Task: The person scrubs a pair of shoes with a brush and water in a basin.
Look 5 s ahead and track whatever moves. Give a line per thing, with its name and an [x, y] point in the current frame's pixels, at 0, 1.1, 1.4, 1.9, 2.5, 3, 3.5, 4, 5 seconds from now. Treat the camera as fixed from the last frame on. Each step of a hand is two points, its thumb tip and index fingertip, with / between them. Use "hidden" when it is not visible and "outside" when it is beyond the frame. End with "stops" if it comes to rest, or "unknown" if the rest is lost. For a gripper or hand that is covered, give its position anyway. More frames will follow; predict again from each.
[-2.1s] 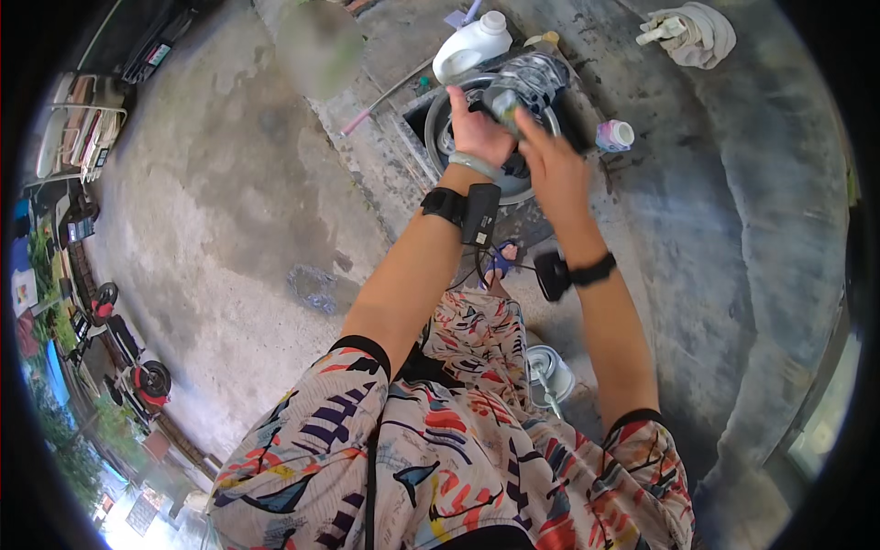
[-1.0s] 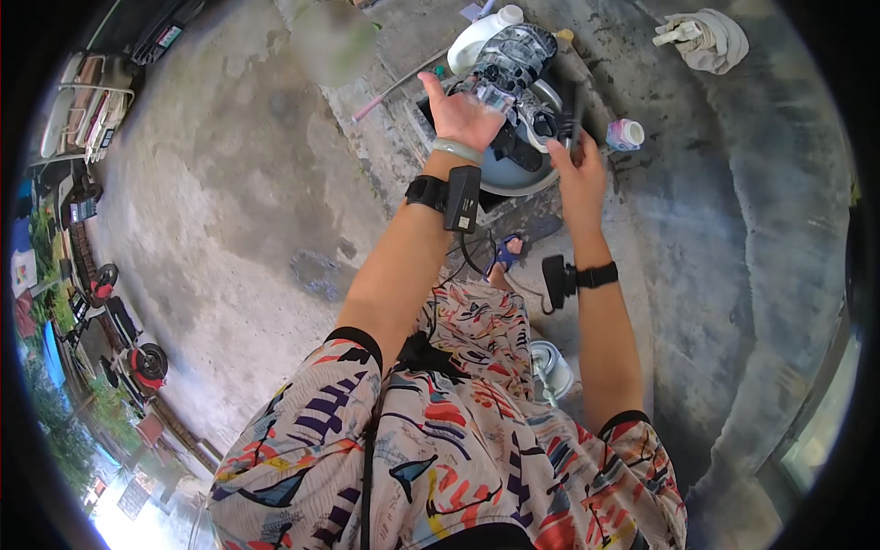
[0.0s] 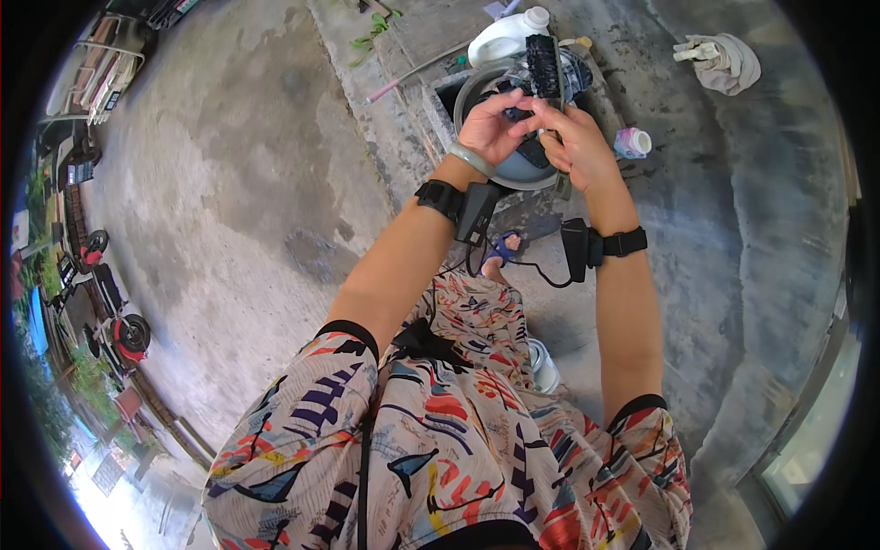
gray and black sneaker: [525, 80] [531, 65] [509, 64] [507, 69] [498, 70] [487, 52] [503, 60] [513, 67] [486, 100]
dark green scrub brush: [550, 80] [502, 97] [513, 126] [549, 50] [543, 40] [523, 113] [486, 96] [552, 123] [559, 95]
left hand: [501, 82]/[525, 88] [469, 70]/[504, 59] [459, 69]/[498, 62] [460, 68]/[502, 57] [449, 81]/[488, 66] [446, 74]/[475, 57] [440, 79]/[482, 65] [478, 75]/[507, 69] [509, 121]/[504, 115]
right hand: [536, 111]/[520, 106] [522, 141]/[517, 102] [525, 149]/[520, 110] [538, 96]/[545, 57] [537, 93]/[541, 56] [523, 138]/[534, 100] [516, 146]/[511, 104] [548, 142]/[565, 109] [570, 126]/[567, 88]

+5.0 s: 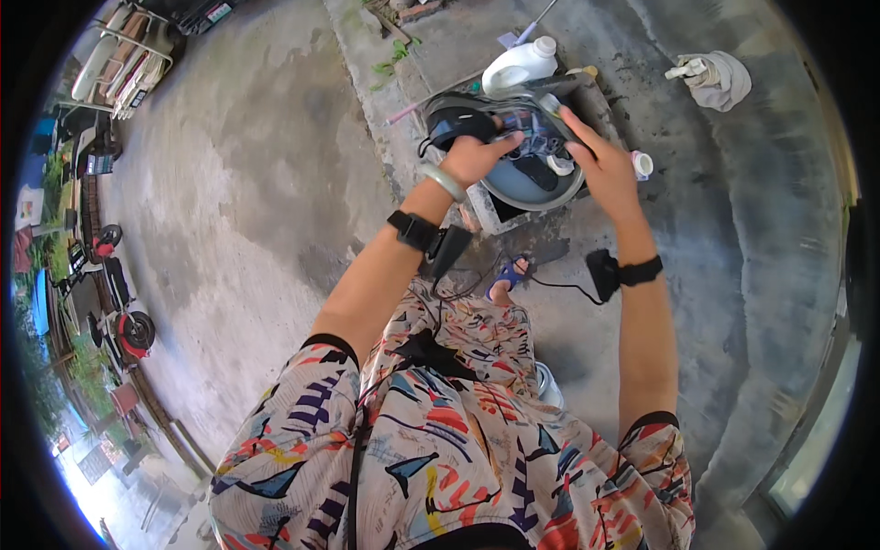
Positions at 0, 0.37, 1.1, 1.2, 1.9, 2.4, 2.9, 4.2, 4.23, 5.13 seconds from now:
gray and black sneaker: [495, 121] [469, 140] [462, 136] [482, 141] [470, 141] [468, 133] [484, 129] [483, 124] [482, 123] [489, 113]
dark green scrub brush: [558, 115] [492, 133] [487, 132] [520, 139] [479, 130] [508, 116] [518, 118] [498, 95] [495, 95] [464, 131]
left hand: [515, 140]/[511, 135] [518, 172]/[512, 170] [502, 181]/[504, 174] [503, 187]/[502, 181] [515, 179]/[520, 176] [511, 172]/[518, 172] [520, 162]/[522, 166] [454, 101]/[470, 102] [452, 101]/[468, 101] [441, 114]/[461, 107]
right hand: [568, 143]/[565, 109] [530, 157]/[516, 125] [522, 165]/[509, 133] [532, 167]/[520, 135] [508, 156]/[488, 125] [533, 156]/[525, 123] [540, 156]/[539, 122] [489, 147]/[498, 95] [486, 146]/[499, 93] [483, 161]/[470, 128]

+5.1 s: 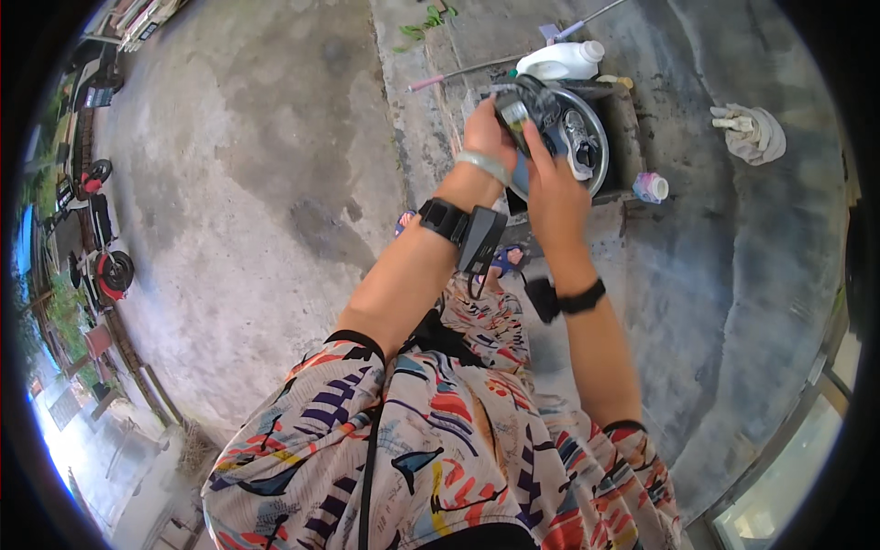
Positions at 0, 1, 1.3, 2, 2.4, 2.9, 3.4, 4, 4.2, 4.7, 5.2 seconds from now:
gray and black sneaker: [538, 107] [518, 136] [489, 126] [493, 108] [500, 95] [462, 90] [498, 159] [426, 262] [348, 274] [208, 326] [160, 380]
dark green scrub brush: [517, 124] [562, 149] [542, 161] [526, 119] [536, 106] [491, 129] [526, 167] [443, 187] [362, 245] [205, 262] [150, 379]
left hand: [489, 96]/[510, 93] [529, 134]/[523, 123] [519, 166]/[513, 143] [523, 162]/[513, 144] [528, 158]/[515, 140] [492, 157]/[483, 138] [516, 225]/[513, 203] [442, 311]/[419, 291] [381, 314]/[363, 296] [248, 357]/[236, 349] [192, 392]/[188, 387]
right hand: [529, 158]/[525, 122] [567, 169]/[575, 142] [552, 195]/[552, 164] [540, 156]/[542, 127] [544, 134]/[550, 104] [506, 166]/[510, 135] [539, 214]/[544, 180] [462, 213]/[455, 180] [395, 260]/[376, 235] [215, 286]/[218, 250] [165, 382]/[154, 375]

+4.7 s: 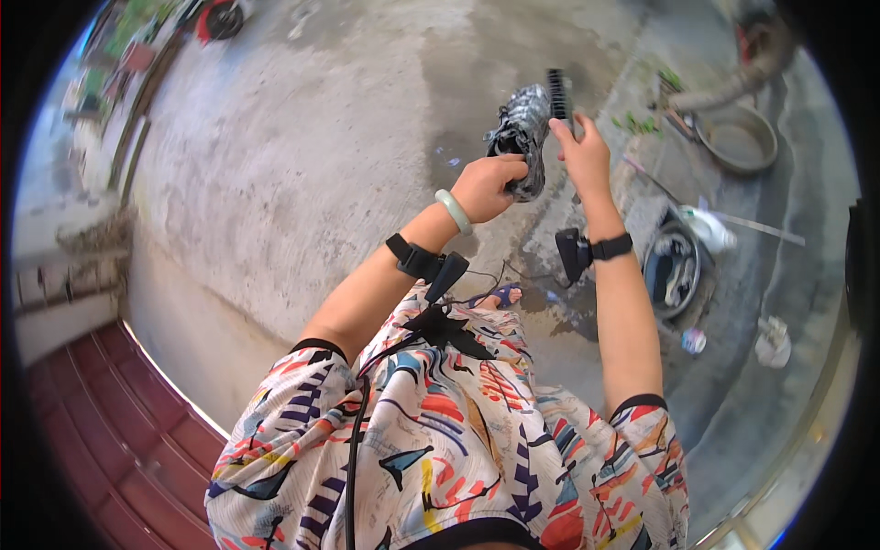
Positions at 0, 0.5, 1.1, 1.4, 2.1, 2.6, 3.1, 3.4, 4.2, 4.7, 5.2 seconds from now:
gray and black sneaker: [521, 135] [273, 103] [136, 121] [104, 139] [78, 168] [75, 180] [70, 165] [74, 156] [66, 141] [65, 132] [57, 135]
dark green scrub brush: [561, 104] [262, 89] [135, 142] [104, 163] [71, 169] [70, 171] [68, 166] [66, 135] [62, 131] [61, 125] [56, 126]
left hand: [515, 198]/[520, 180] [295, 157]/[304, 147] [145, 149]/[145, 138] [112, 169]/[113, 155] [78, 183]/[79, 171] [74, 193]/[74, 183] [70, 177]/[70, 167] [72, 171]/[74, 162] [65, 150]/[65, 145] [63, 141]/[65, 134] [58, 131]/[59, 130]
right hand: [551, 124]/[574, 113] [283, 111]/[282, 89] [146, 139]/[140, 135] [113, 155]/[105, 151] [79, 161]/[69, 168] [78, 163]/[71, 170] [73, 154]/[67, 161] [70, 131]/[65, 133] [67, 128]/[61, 128] [65, 121]/[62, 122] [58, 123]/[56, 124]

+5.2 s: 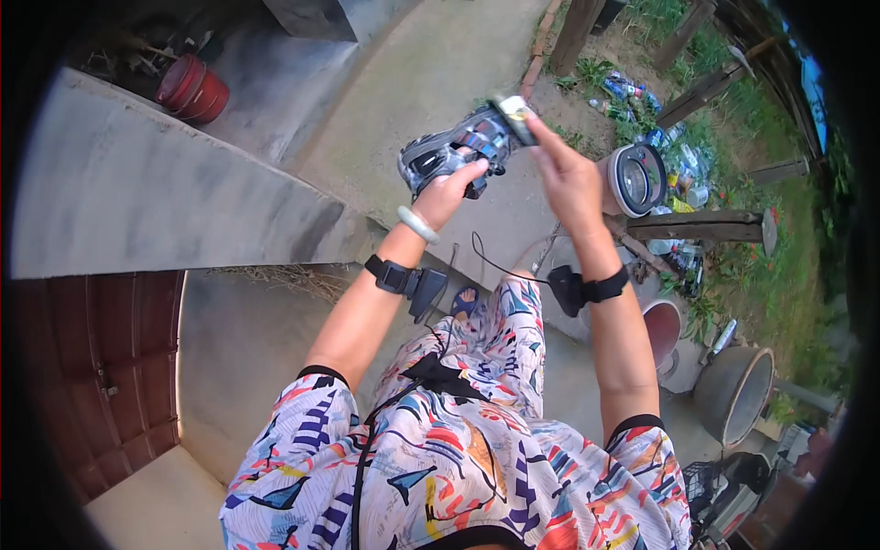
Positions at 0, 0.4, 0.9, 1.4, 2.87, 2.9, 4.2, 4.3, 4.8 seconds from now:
gray and black sneaker: [458, 153] [483, 61] [531, 3] [572, 6] [679, 9] [676, 8] [673, 12] [658, 11] [667, 13]
dark green scrub brush: [517, 120] [497, 51] outside outside [713, 46] [710, 40] outside outside outside
left hand: [480, 165]/[489, 154] [493, 76]/[501, 73] [550, 21]/[558, 17] [586, 24]/[586, 35] outside/[679, 8] outside/[681, 5] outside/[651, 9] stops
right hand: [532, 152]/[528, 121] [524, 79]/[514, 53] [575, 3]/outside [643, 8]/outside [708, 51]/[721, 63] [700, 41]/[717, 57] outside outside [654, 7]/outside

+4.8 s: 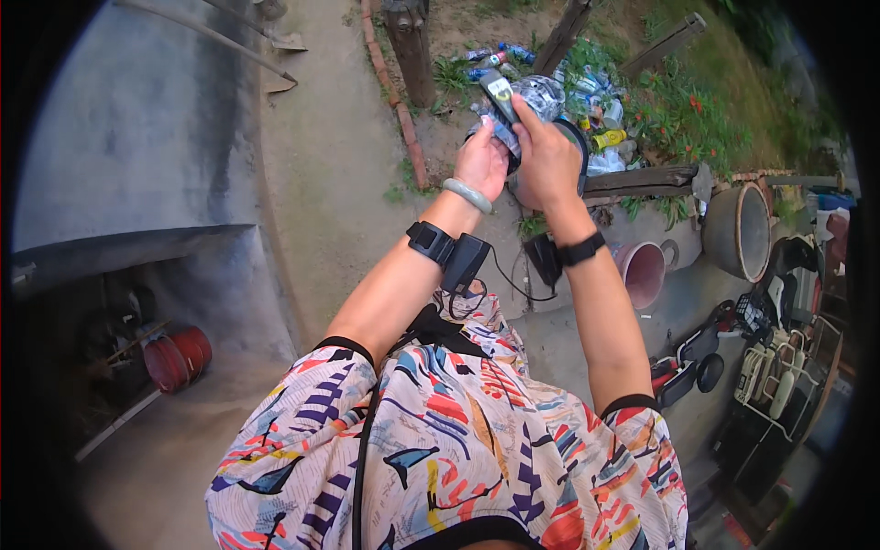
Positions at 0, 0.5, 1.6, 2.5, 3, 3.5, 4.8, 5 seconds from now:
gray and black sneaker: [529, 107] [509, 104] [535, 107] [445, 154] [435, 127] [459, 112] [451, 99] [442, 83]
dark green scrub brush: [502, 98] [521, 119] [490, 99] [443, 114] [468, 152] [488, 131] [473, 119] [470, 113]
left hand: [482, 114]/[506, 112] [479, 107]/[506, 104] [491, 112]/[520, 108] [410, 126]/[457, 125] [400, 115]/[451, 118] [423, 101]/[477, 108] [405, 86]/[467, 87] [399, 71]/[464, 71]
right hand: [518, 134]/[515, 101] [536, 137]/[534, 110] [513, 135]/[524, 123] [471, 144]/[467, 106] [491, 177]/[473, 141] [497, 135]/[492, 119] [483, 119]/[484, 103] [480, 135]/[480, 109]

